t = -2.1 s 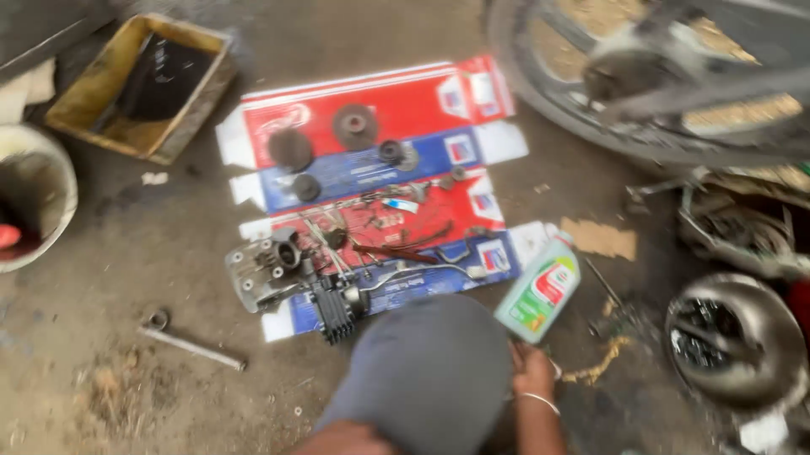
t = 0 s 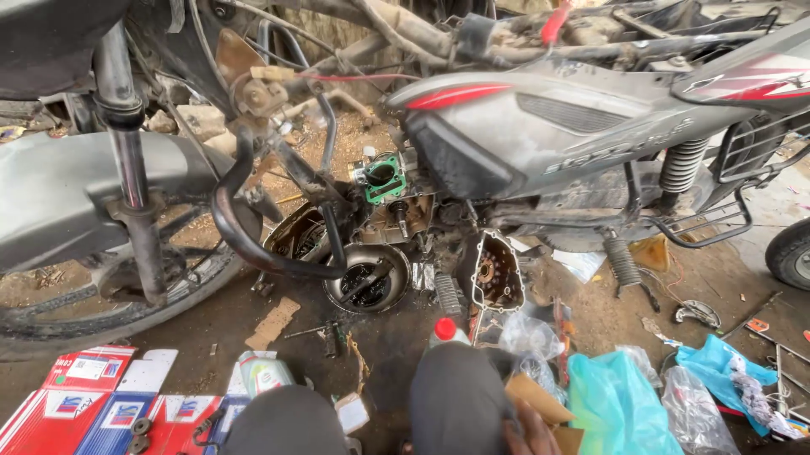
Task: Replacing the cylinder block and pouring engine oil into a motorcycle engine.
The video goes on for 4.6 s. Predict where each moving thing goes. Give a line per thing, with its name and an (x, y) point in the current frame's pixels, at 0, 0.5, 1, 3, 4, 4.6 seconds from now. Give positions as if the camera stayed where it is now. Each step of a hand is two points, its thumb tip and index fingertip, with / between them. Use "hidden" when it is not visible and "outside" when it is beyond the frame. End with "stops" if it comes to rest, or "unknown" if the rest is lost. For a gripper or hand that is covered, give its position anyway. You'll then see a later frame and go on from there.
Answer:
black finned cylinder block: hidden outside outside (291, 384) (323, 382) (444, 406)
dark cloth rag: hidden hidden hidden hidden outside (538, 393)
right hand: (515, 432)/(511, 422) outside/(420, 438) outside/(467, 431) outside outside (550, 414)/(528, 372)

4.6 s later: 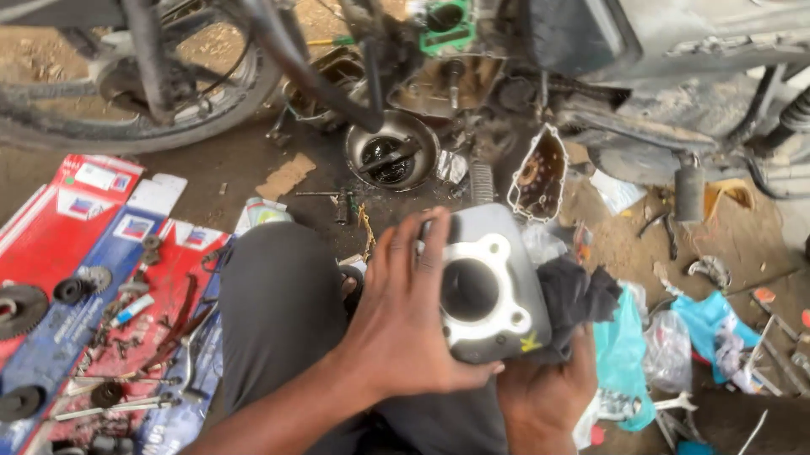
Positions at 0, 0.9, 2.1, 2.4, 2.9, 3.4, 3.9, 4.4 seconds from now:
black finned cylinder block: (481, 288) (519, 307) (527, 300) (514, 302) (542, 301) (525, 308) (533, 310) (527, 319)
dark cloth rag: (576, 301) (551, 396) (648, 342) (529, 288) (517, 344) (604, 353) outside (464, 418)
left hand: (491, 369)/(443, 212) (511, 375)/(491, 234) (532, 374)/(497, 235) (499, 378)/(488, 244) (495, 387)/(506, 246) (505, 384)/(480, 246) (498, 363)/(485, 253) (474, 340)/(483, 263)
right hand: (584, 323)/(570, 278) (619, 441)/(571, 407) (645, 369)/(677, 368) (554, 319)/(557, 272) (555, 362)/(528, 326) (636, 378)/(597, 336) outside/(520, 439) outside/(492, 427)

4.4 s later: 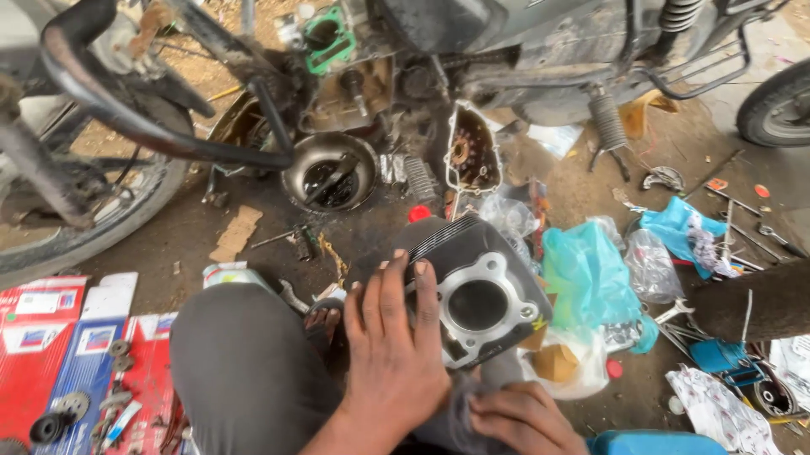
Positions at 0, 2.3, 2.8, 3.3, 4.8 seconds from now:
black finned cylinder block: (478, 297) (325, 320) (370, 290) (237, 331) (235, 19)
right hand: (492, 445)/(486, 410) (374, 276)/(364, 262) (408, 337)/(398, 268) (357, 311)/(334, 273) (298, 49)/(299, 38)

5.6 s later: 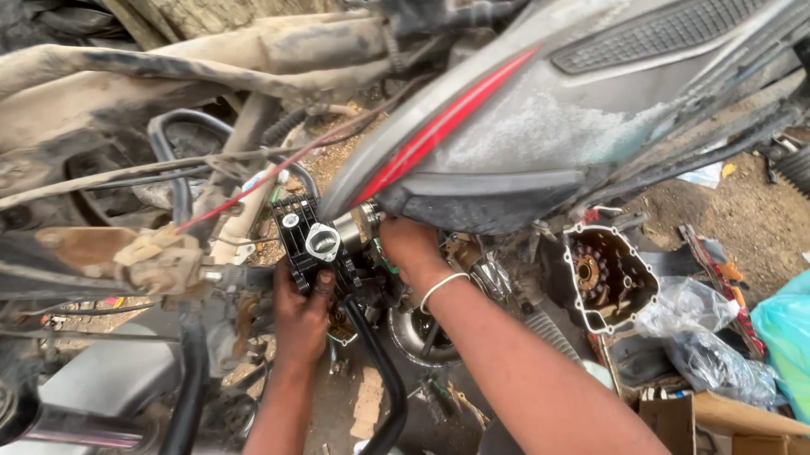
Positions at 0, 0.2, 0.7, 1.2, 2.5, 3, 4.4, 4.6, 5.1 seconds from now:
black finned cylinder block: (319, 240) (327, 236) (332, 239) (333, 240) (338, 234) (339, 233) (346, 233) stops
left hand: (328, 270)/(307, 248) (332, 259)/(314, 241) (332, 251)/(312, 230) (336, 254)/(319, 233) (342, 254)/(321, 230) (344, 253)/(322, 230) (347, 252)/(321, 223) stops
right hand: (383, 215)/(384, 227) (390, 218)/(384, 227) (392, 205)/(394, 208) (387, 208)/(390, 205) (389, 205)/(387, 205) (390, 204)/(389, 202) (393, 202)/(395, 195) (394, 205)/(392, 204) (389, 203)/(394, 196)

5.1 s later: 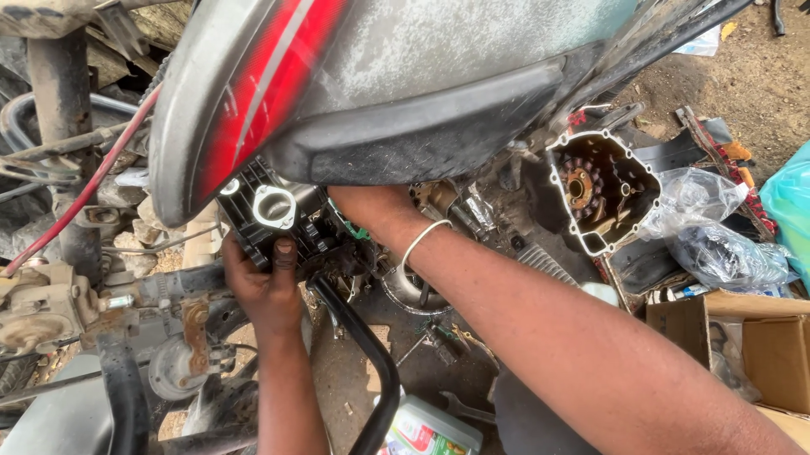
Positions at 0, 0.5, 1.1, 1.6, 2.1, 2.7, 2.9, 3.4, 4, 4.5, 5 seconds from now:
left hand: (288, 239)/(249, 214) (266, 227)/(258, 216) (263, 223)/(261, 218) (267, 218)/(266, 222) (252, 210)/(254, 199) (254, 208)/(259, 205) (256, 212)/(260, 209) (268, 207)/(261, 204) (280, 232)/(259, 218) (284, 234)/(258, 216) (285, 241)/(262, 221)
right hand: (323, 164)/(332, 154) (319, 161)/(327, 157) (322, 161)/(330, 153) (308, 159)/(332, 150) (310, 175)/(329, 160) (312, 181)/(330, 175) (311, 181)/(322, 171) (308, 176)/(321, 164) (311, 180)/(324, 157) (315, 174)/(326, 184) (328, 176)/(328, 174)

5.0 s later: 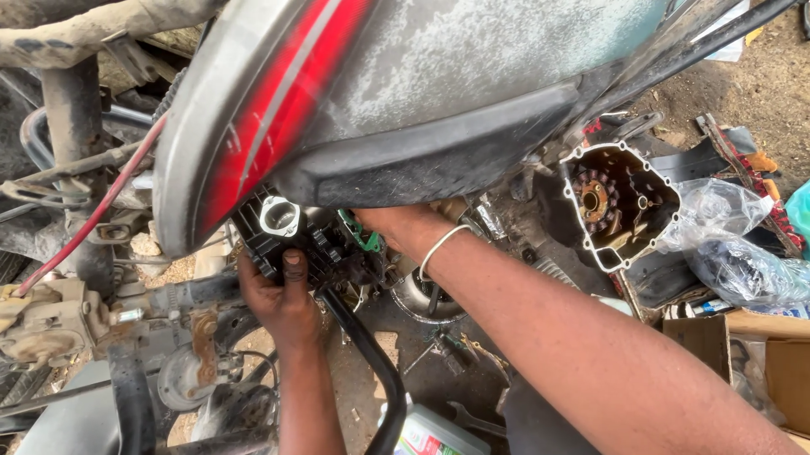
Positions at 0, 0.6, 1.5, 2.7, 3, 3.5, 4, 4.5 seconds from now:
left hand: (293, 252)/(271, 231) (293, 252)/(266, 230) (299, 255)/(250, 239) (293, 255)/(264, 229) (295, 260)/(272, 234) (294, 257)/(277, 239) (289, 256)/(277, 240) (288, 256)/(267, 236)
right hand: (337, 185)/(338, 183) (334, 176)/(330, 180) (331, 178)/(336, 166) (322, 182)/(323, 184) (318, 185)/(320, 179) (318, 175)/(321, 191) (319, 193)/(322, 184) (325, 191)/(328, 190)

